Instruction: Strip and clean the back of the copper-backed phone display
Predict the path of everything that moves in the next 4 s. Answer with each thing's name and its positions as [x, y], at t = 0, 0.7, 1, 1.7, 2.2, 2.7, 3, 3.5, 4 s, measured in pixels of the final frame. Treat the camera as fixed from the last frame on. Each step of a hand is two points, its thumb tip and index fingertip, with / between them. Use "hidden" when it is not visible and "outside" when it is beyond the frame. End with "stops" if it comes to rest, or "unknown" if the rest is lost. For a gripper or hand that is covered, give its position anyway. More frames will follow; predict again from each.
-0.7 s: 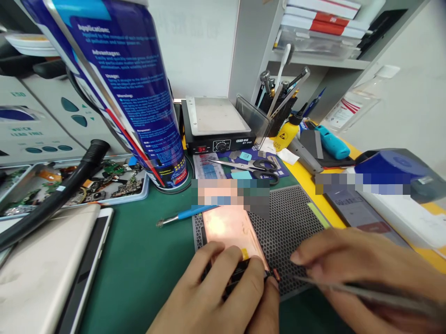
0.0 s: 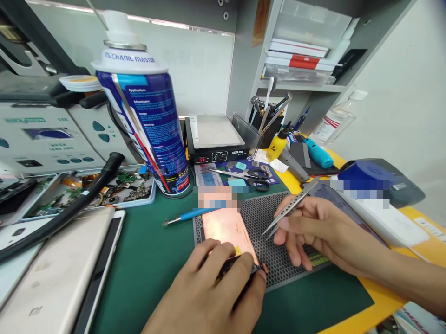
perforated metal tweezers: [289, 209] [287, 206] [287, 210] [289, 212] [315, 220] [394, 251] outside [423, 330] outside
left hand: [253, 290]/[263, 275] [247, 297]/[264, 275] [251, 297]/[268, 280] [246, 324]/[277, 302] outside/[279, 311] outside/[276, 303] outside/[274, 298] [253, 320]/[277, 296] [246, 297]/[274, 284]
right hand: [276, 223]/[281, 223] [266, 219]/[271, 220] [254, 217]/[258, 218] [259, 208]/[257, 197] [279, 213]/[275, 199] [322, 225]/[309, 204] [340, 238]/[315, 220] [326, 264]/[302, 257] [330, 290]/[309, 290]

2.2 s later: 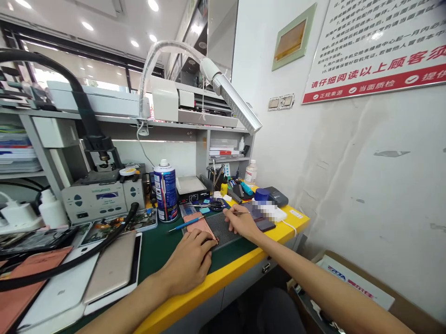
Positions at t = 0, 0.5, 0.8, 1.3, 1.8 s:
perforated metal tweezers: [238, 213] [255, 212] [258, 212] [255, 226] [253, 235]
right hand: [222, 213]/[222, 210] [233, 209]/[231, 205] [234, 208]/[231, 208] [233, 220]/[228, 223] [235, 227]/[230, 231]

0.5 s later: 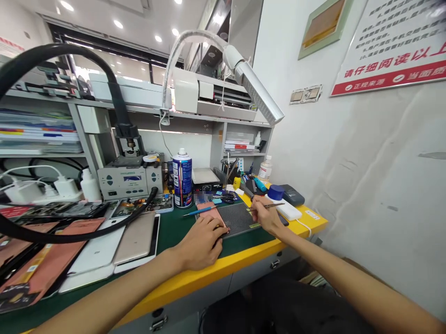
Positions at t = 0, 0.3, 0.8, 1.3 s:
perforated metal tweezers: [268, 206] [271, 206] [267, 220] [265, 228]
right hand: [245, 201]/[244, 198] [246, 200]/[243, 200] [245, 211]/[240, 214] [247, 219]/[241, 221]

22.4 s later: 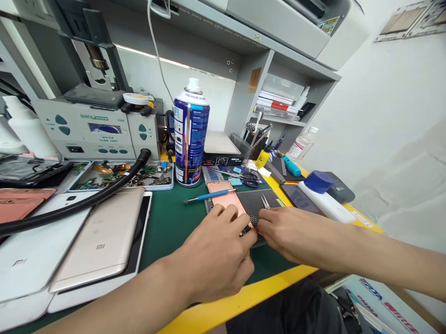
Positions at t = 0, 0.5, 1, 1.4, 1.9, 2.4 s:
right hand: [269, 234]/[272, 243] [265, 229]/[271, 242] [263, 236]/[268, 243] [267, 233]/[272, 243] [270, 232]/[271, 237] [272, 230]/[269, 234]

